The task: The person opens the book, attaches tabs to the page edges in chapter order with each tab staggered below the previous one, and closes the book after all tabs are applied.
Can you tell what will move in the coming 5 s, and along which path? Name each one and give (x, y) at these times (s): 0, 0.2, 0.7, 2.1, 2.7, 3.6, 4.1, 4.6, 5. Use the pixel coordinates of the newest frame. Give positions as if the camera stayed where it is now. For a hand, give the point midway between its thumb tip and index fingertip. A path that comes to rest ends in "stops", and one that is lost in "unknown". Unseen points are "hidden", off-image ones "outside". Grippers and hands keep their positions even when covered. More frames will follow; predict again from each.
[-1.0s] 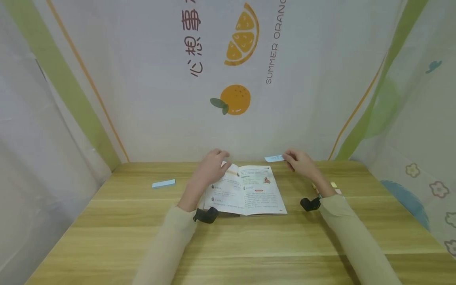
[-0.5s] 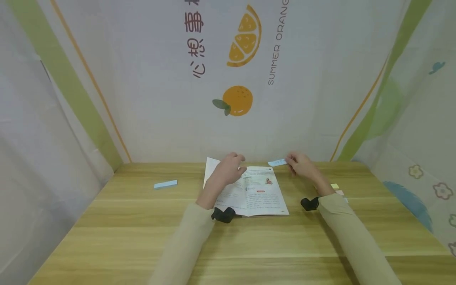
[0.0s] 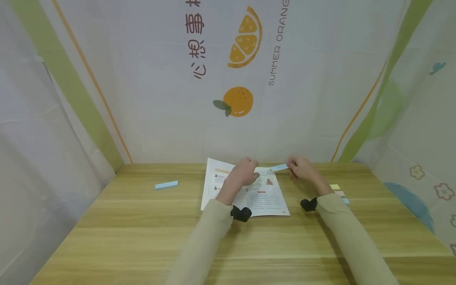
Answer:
left hand: (255, 169) (259, 171) (262, 174) (269, 181) (268, 179) (268, 179) (269, 180) (268, 180) (265, 179)
right hand: (285, 167) (285, 169) (284, 170) (279, 166) (272, 173) (271, 176) (272, 175) (271, 176) (269, 173)

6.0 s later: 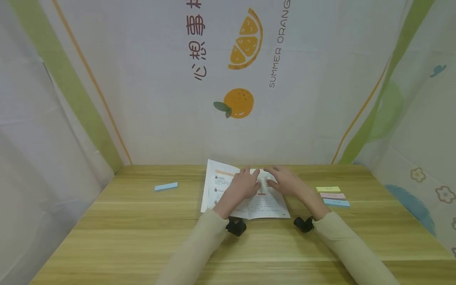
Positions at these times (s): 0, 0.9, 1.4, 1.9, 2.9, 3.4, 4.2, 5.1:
left hand: (256, 177) (237, 192) (227, 199) (224, 205) (223, 206) (223, 206) (223, 203) (225, 192)
right hand: (262, 176) (264, 196) (269, 205) (271, 206) (269, 206) (272, 198) (271, 187) (262, 180)

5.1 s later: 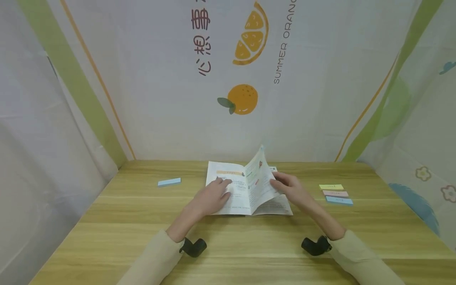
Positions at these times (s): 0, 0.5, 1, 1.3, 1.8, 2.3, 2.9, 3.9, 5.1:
left hand: (228, 189) (242, 179) (252, 172) (247, 172) (229, 174) (215, 181) (213, 194) (233, 198) unknown
right hand: (265, 177) (259, 174) (255, 173) (250, 180) (244, 191) (241, 194) (238, 198) (239, 184) (237, 174)

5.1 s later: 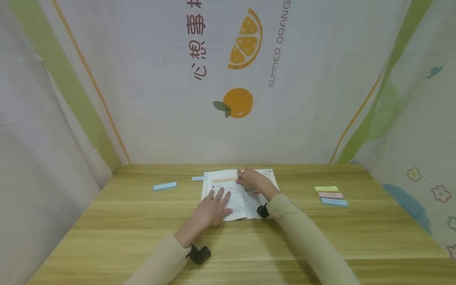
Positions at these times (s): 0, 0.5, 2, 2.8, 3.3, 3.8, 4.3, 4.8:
right hand: (233, 176) (235, 186) (240, 223) (243, 222) (244, 213) (262, 196) (294, 177) (314, 178)

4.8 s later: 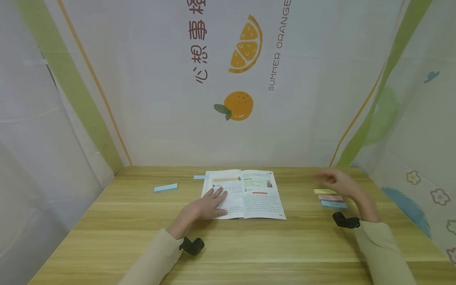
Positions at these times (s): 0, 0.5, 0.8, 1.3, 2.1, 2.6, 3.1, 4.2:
yellow sticky tab pad: (325, 192) (325, 192) (326, 189) (325, 189) (323, 182) (317, 176) (310, 171) (291, 169)
right hand: (314, 181) (322, 190) (324, 189) (324, 191) (323, 185) (317, 176) (310, 173) (294, 173)

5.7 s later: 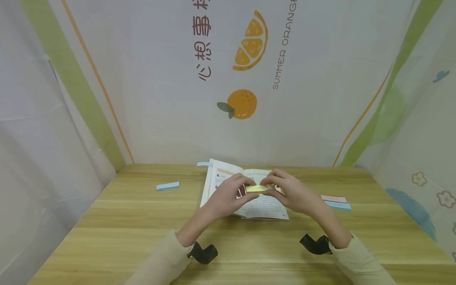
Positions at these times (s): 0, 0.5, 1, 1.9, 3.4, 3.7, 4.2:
yellow sticky tab pad: (258, 188) (256, 188) (256, 189) (256, 190) (241, 182) (232, 177) (213, 181)
yellow sticky tab: hidden (256, 186) (256, 186) (256, 188) (263, 175) stops
left hand: (253, 192) (251, 191) (251, 191) (249, 191) (233, 183) (224, 182) (204, 186)
right hand: (260, 191) (261, 189) (262, 187) (263, 189) (271, 174) (273, 174) (274, 173)

